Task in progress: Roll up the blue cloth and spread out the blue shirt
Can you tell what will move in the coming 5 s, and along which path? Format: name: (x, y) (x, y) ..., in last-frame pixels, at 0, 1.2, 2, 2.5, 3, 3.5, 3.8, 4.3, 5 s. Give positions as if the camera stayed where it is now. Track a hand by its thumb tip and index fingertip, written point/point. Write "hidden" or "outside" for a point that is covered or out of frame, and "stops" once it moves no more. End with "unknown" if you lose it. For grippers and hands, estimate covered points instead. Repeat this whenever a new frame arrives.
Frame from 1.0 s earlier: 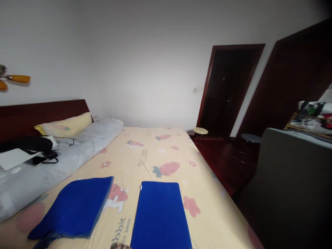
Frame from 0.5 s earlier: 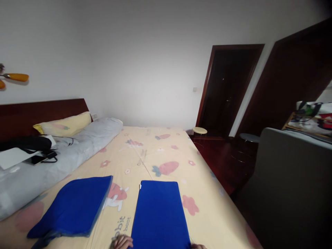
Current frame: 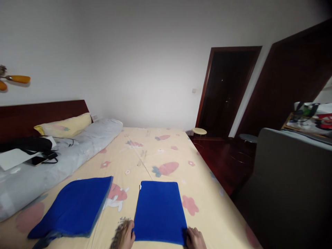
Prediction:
left hand: (129, 232)/(135, 227) (131, 246)/(141, 233) (130, 232)/(134, 229) (154, 243)/(161, 226) (136, 242)/(143, 227) (128, 242)/(139, 235) (129, 232)/(134, 227) (153, 240)/(159, 223) (156, 239)/(161, 221)

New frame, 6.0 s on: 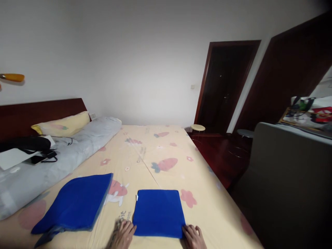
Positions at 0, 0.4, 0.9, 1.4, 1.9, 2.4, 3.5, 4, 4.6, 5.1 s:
left hand: (127, 227)/(137, 222) (128, 240)/(134, 234) (150, 234)/(153, 219) (150, 221)/(151, 208) (152, 234)/(157, 220) (151, 221)/(157, 209) (128, 240)/(138, 228) (131, 216)/(136, 208) (143, 222)/(145, 208) (133, 223)/(142, 209)
right hand: (185, 233)/(180, 225) (186, 243)/(181, 233) (166, 233)/(166, 218) (163, 223)/(164, 210) (168, 237)/(165, 222) (161, 224)/(157, 212) (183, 244)/(177, 234) (180, 219)/(179, 209) (172, 223)/(172, 207) (181, 224)/(176, 211)

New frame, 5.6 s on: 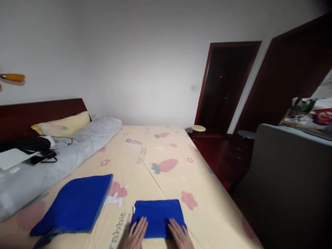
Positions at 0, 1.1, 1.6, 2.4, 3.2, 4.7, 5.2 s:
blue cloth: (158, 219) (157, 210) (157, 209) (159, 208) (156, 222) (156, 208) (160, 222)
left hand: (134, 244)/(148, 224) (136, 211)/(136, 211) (151, 225)/(155, 205) (136, 218)/(143, 204) (129, 233)/(136, 221) (133, 220)/(140, 206) unknown
right hand: (174, 242)/(168, 225) (181, 213)/(179, 208) (162, 223)/(159, 205) (176, 215)/(177, 200) (181, 228)/(176, 221) (176, 207)/(170, 202) (164, 218)/(157, 210)

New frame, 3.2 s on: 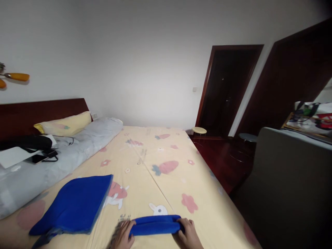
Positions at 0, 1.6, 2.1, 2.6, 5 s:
blue cloth: (156, 225) (156, 210) (161, 224) (181, 205) (231, 217)
left hand: (128, 236)/(136, 223) (133, 222)/(140, 208) unknown
right hand: (181, 232)/(176, 224) (176, 209)/(171, 204) (165, 221)/(158, 213) (191, 186)/(186, 182) (223, 234)/(223, 231)

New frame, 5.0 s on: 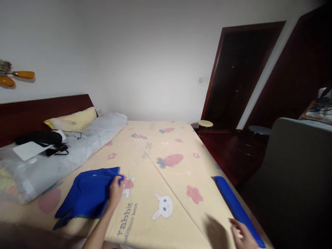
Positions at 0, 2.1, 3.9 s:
blue cloth with white tag: (93, 192) (162, 216) (164, 195)
left hand: (122, 180)/(123, 178) (124, 201)/(128, 201) (130, 180)/(130, 180)
right hand: (229, 224)/(229, 221) (202, 207)/(202, 212) (211, 183)/(209, 180)

